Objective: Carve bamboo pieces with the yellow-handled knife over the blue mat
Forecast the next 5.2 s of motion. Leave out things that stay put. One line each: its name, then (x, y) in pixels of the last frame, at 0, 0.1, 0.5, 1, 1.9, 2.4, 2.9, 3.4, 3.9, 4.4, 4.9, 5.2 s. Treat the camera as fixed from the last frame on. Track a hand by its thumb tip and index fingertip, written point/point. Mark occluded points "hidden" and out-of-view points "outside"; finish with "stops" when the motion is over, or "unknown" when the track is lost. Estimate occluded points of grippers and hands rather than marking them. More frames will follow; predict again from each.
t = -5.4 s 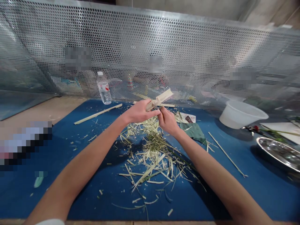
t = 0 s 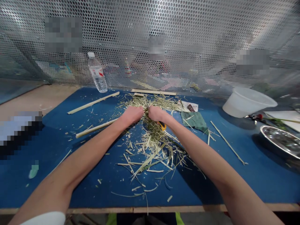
yellow-handled knife: (156, 118) (156, 118) (157, 117) (156, 117) (157, 117) (156, 119) (155, 117) (157, 119) (157, 117) (156, 105) (155, 104) (155, 103)
left hand: (144, 112)/(140, 112) (144, 112)/(140, 112) (144, 112)/(140, 111) (144, 112)/(140, 111) (144, 112)/(140, 111) (144, 112)/(139, 111) (145, 112)/(140, 111) (145, 112)/(140, 111) (144, 111)/(140, 110) (144, 105)/(141, 103) stops

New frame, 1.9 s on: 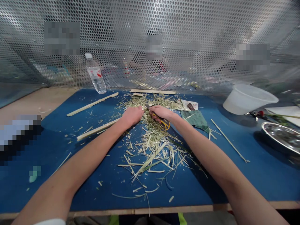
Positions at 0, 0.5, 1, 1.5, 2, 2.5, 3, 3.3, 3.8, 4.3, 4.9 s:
wide split bamboo piece: (115, 122) (115, 121) (115, 121) (115, 121) (116, 123) (115, 119) (113, 119) (113, 118) (128, 106) (137, 97) (144, 97)
yellow-handled knife: (157, 117) (156, 118) (155, 116) (157, 119) (157, 116) (156, 104) (155, 104) (154, 102) (159, 96) (160, 97) (159, 100)
left hand: (144, 112)/(140, 111) (144, 112)/(139, 111) (145, 112)/(140, 111) (144, 112)/(140, 111) (144, 111)/(140, 110) (144, 105)/(140, 103) (144, 106)/(141, 104) (144, 106)/(141, 103) (142, 97)/(137, 96) (151, 95)/(147, 94) (159, 101)/(151, 100)
right hand: (149, 110)/(152, 115) (149, 108)/(150, 116) (149, 111)/(151, 112) (147, 109)/(150, 117) (149, 106)/(150, 113) (151, 102)/(149, 101) (150, 104)/(149, 103) (150, 103)/(150, 103) (152, 96)/(154, 100) (153, 95)/(155, 99) (152, 99)/(152, 102)

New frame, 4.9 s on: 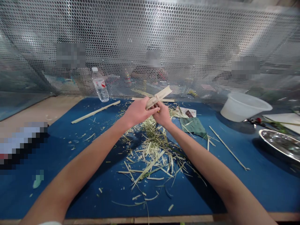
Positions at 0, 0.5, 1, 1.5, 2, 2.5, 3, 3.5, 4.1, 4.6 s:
wide split bamboo piece: (144, 106) (142, 112) (140, 114) (138, 114) (142, 108) (130, 114) (120, 127) (119, 127) (120, 128) (121, 127)
yellow-handled knife: (158, 108) (158, 110) (155, 112) (160, 109) (161, 110) (162, 114) (160, 116) (156, 122) (153, 121) (159, 114)
left hand: (158, 109)/(151, 108) (156, 110)/(149, 109) (154, 110)/(148, 113) (157, 106)/(150, 111) (162, 106)/(154, 113) (143, 107)/(143, 106) (144, 115)/(138, 114) (145, 118)/(142, 115) (145, 118)/(142, 117) (146, 116)/(142, 114)
right hand: (151, 108)/(152, 110) (154, 108)/(154, 110) (152, 109)/(153, 113) (155, 104)/(155, 110) (155, 110)/(160, 115) (153, 110)/(156, 112) (158, 118)/(157, 115) (156, 124)/(153, 115) (153, 122)/(152, 116) (160, 114)/(156, 115)

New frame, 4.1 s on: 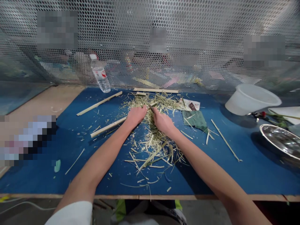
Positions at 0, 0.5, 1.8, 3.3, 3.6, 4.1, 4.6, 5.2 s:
wide split bamboo piece: (123, 120) (124, 119) (135, 110) (137, 109) (139, 110) (138, 111) (139, 111) (129, 121)
yellow-handled knife: (156, 114) (162, 108) (163, 110) (163, 108) (163, 108) (163, 109) (165, 107) (163, 111)
left hand: (147, 111)/(144, 110) (148, 109)/(144, 106) (159, 105)/(151, 102) (159, 102)/(151, 106) (158, 101)/(150, 107) (158, 105)/(149, 110) (159, 105)/(149, 111) (148, 110)/(145, 113)
right hand: (155, 115)/(154, 109) (163, 108)/(159, 108) (162, 111)/(161, 112) (160, 109)/(162, 111) (160, 108)/(164, 110) (161, 109)/(164, 110) (162, 109)/(166, 108) (162, 111)/(162, 116)

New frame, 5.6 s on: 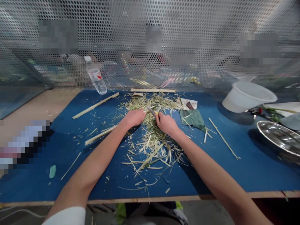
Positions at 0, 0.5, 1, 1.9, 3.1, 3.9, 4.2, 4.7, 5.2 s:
wide split bamboo piece: (120, 125) (119, 127) (119, 125) (126, 116) (118, 122) (119, 124) (119, 126) (121, 126) (128, 116)
yellow-handled knife: (157, 116) (154, 118) (161, 119) (160, 112) (158, 110) (155, 117) (154, 118) (157, 119) (159, 112)
left hand: (146, 114)/(142, 114) (147, 115)/(144, 114) (147, 113)/(143, 112) (148, 108)/(146, 106) (144, 111)/(141, 111) (146, 115)/(141, 114) (146, 114)/(141, 114) (146, 112)/(141, 112) (149, 107)/(146, 109)
right hand: (155, 116)/(158, 119) (154, 119)/(156, 120) (155, 112)/(157, 120) (158, 113)/(158, 109) (157, 113)/(156, 112) (154, 119)/(156, 119) (153, 118)/(155, 119) (153, 112)/(153, 121) (156, 113)/(156, 109)

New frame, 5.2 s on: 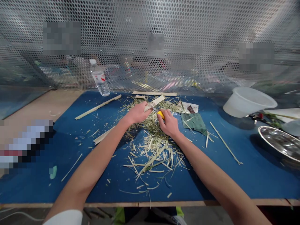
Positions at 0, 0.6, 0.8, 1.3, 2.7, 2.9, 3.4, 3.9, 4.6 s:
wide split bamboo piece: (130, 118) (130, 118) (128, 120) (128, 121) (120, 127) (120, 127) (119, 127) (119, 127) (122, 129)
yellow-handled knife: (161, 115) (161, 114) (160, 114) (162, 113) (157, 118) (156, 118) (156, 118) (156, 119) (159, 121)
left hand: (152, 110)/(148, 111) (156, 112)/(148, 113) (156, 111)/(147, 115) (156, 110)/(147, 117) (147, 115)/(141, 119) stops
right hand: (158, 116)/(158, 112) (158, 115)/(159, 114) (158, 114)/(159, 117) (158, 113)/(163, 114) (156, 117)/(158, 120) (156, 118)/(158, 120) (156, 119)/(158, 120) (155, 120)/(158, 122) (154, 117)/(156, 125)

